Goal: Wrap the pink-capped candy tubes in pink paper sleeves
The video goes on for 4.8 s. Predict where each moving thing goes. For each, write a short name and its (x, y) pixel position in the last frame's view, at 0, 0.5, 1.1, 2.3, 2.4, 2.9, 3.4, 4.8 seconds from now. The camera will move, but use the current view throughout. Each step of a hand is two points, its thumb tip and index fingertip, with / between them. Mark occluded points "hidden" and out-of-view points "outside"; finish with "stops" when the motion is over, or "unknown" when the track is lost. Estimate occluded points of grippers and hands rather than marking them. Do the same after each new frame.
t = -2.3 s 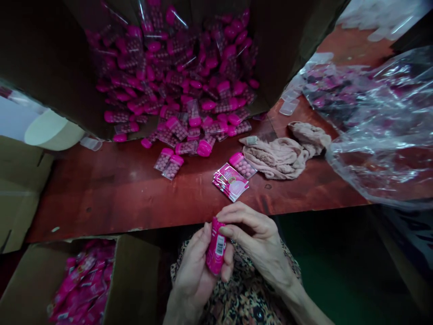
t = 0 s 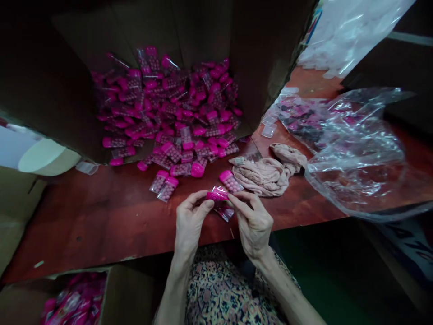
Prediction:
pink-capped clear candy tube: (231, 181) (231, 181) (231, 181) (231, 181) (228, 182) (229, 188) (212, 212) (223, 219)
pink printed sleeve: (218, 194) (221, 197) (217, 201) (194, 215) (192, 213) (183, 212) (187, 211) (194, 209)
pink printed sleeve: hidden hidden (236, 201) (212, 202) (215, 198) stops
left hand: (214, 200)/(211, 193) (220, 201)/(220, 210) (213, 192)/(215, 185) (188, 205)/(189, 207) (184, 204)/(184, 207) (176, 204)/(176, 208) (179, 203)/(181, 205) (209, 209)/(200, 199)
right hand: (234, 202)/(224, 196) (228, 202)/(223, 204) (242, 194)/(238, 203) (226, 196)/(220, 200) (229, 187)/(229, 179) (231, 192)/(233, 189) (216, 213)/(221, 208) (226, 223)/(226, 217)

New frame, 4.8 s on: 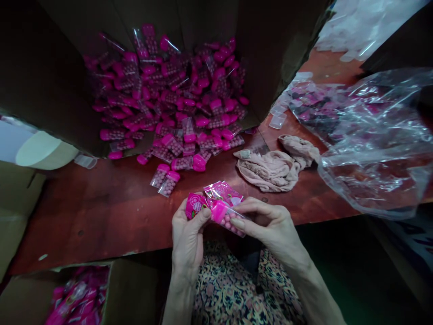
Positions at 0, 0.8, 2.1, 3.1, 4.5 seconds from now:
pink-capped clear candy tube: (228, 218) (221, 216) (219, 228) (210, 219) (205, 229)
pink printed sleeve: (197, 205) (195, 203) (206, 199) (189, 199) (190, 207)
left hand: (213, 205)/(203, 195) (208, 201)/(216, 199) (218, 214)/(223, 224) (200, 209)/(209, 205) (193, 208)/(212, 214)
right hand: (232, 222)/(231, 214) (225, 221)/(226, 214) (225, 221)/(218, 236) (210, 227)/(206, 238) (205, 239)/(198, 236)

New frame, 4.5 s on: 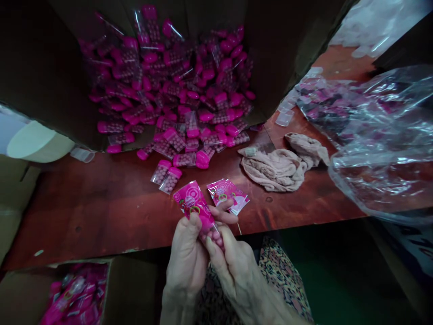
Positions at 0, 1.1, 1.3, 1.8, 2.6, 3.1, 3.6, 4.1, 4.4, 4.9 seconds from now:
pink-capped clear candy tube: (210, 229) (205, 231) (211, 225) (196, 223) hidden hidden hidden hidden hidden hidden
pink printed sleeve: (194, 206) (191, 205) (198, 208) (191, 216) hidden hidden hidden hidden hidden hidden
pink printed sleeve: (229, 195) (229, 195) (229, 195) (229, 195) (224, 190) (218, 195) (204, 205) (180, 197) (173, 195) (166, 190)
pink-capped clear candy tube: (204, 157) (204, 157) (204, 157) (204, 157) (204, 157) (204, 157) (204, 157) (204, 157) (204, 151) (200, 183)
right hand: (210, 239)/(202, 236) (205, 241)/(192, 237) (211, 232)/(201, 243) (192, 238)/(194, 259) (221, 196)/(221, 196) (224, 201)/(224, 191) (212, 202)/(210, 216) (206, 163)/(204, 171) (212, 158)/(200, 149) (204, 181)/(196, 181)

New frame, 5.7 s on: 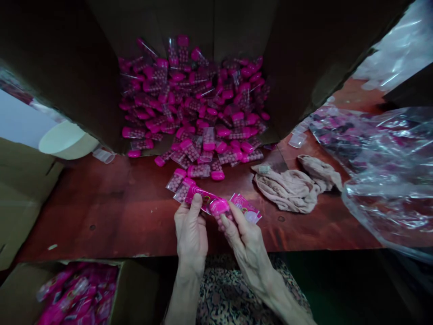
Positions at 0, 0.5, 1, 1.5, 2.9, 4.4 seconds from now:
pink printed sleeve: (201, 200) (209, 195) (214, 199) (215, 202) (205, 202) (202, 209)
pink-capped clear candy tube: (222, 214) (228, 223) (232, 227) (232, 222) (225, 227) (221, 234)
left hand: (203, 193)/(200, 192) (218, 199)/(214, 199) (224, 205)/(230, 210) (225, 209)/(230, 212) (211, 212)/(222, 213) (209, 220)/(223, 223)
right hand: (224, 215)/(216, 207) (227, 217)/(215, 208) (232, 224)/(234, 195) (233, 230)/(237, 194) (223, 235)/(217, 227) (216, 238)/(209, 225)

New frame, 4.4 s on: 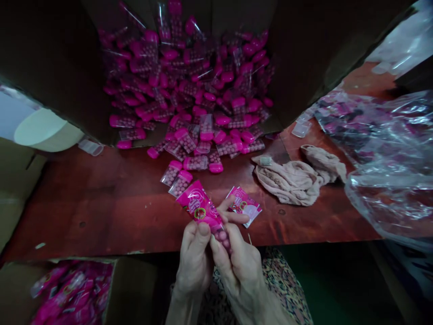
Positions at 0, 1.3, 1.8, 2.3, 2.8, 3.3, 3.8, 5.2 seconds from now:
pink printed sleeve: (199, 206) (198, 220) (188, 220) (190, 234) (193, 211) (197, 216) (192, 221) (198, 205)
pink-capped clear candy tube: (219, 232) (216, 245) (210, 238) (211, 244) (215, 229) (213, 239) (210, 244) (208, 238)
left hand: (206, 218)/(222, 220) (206, 228)/(222, 228) (176, 211)/(173, 207) (175, 211)/(186, 216) (196, 218)/(200, 209) (207, 230)/(212, 220) (208, 235)/(217, 239) (194, 220)/(214, 215)
right hand: (214, 236)/(207, 222) (206, 249)/(199, 232) (208, 248)/(198, 215) (209, 249)/(197, 225) (209, 236)/(206, 238) (209, 243)/(200, 238) (207, 250)/(198, 236) (210, 238)/(205, 255)

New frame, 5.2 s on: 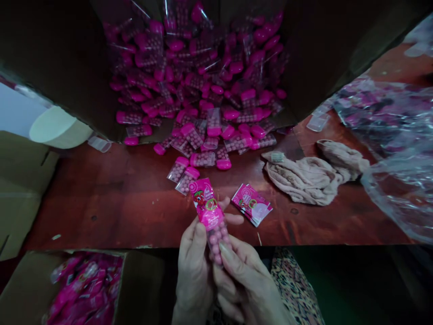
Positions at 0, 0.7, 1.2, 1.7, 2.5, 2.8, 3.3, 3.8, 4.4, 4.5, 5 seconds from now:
pink printed sleeve: (206, 203) (204, 204) (191, 208) (191, 212) (200, 204) (186, 193) (205, 198) (246, 243) (225, 238) (223, 234) (224, 239)
pink-capped clear candy tube: (217, 237) (220, 228) (210, 234) (211, 233) (210, 221) (218, 221) (243, 212) (252, 199) (262, 237) (258, 242) (248, 249)
left hand: (202, 218)/(223, 213) (208, 217)/(216, 218) (197, 215)/(215, 215) (202, 220)/(220, 215) (196, 185)/(197, 185) (183, 178)/(183, 177) (211, 195)/(197, 179) (259, 250)/(242, 214) (230, 221)/(228, 226) (228, 221)/(225, 226) (233, 229)/(226, 232)
right hand: (220, 237)/(214, 254) (216, 239)/(210, 234) (213, 245)/(206, 236) (209, 240)/(202, 236) (206, 225)/(200, 215) (214, 223)/(208, 216) (243, 205)/(243, 198) (253, 191)/(256, 174) (253, 229)/(250, 214) (247, 245)/(243, 225) (242, 254)/(235, 240)

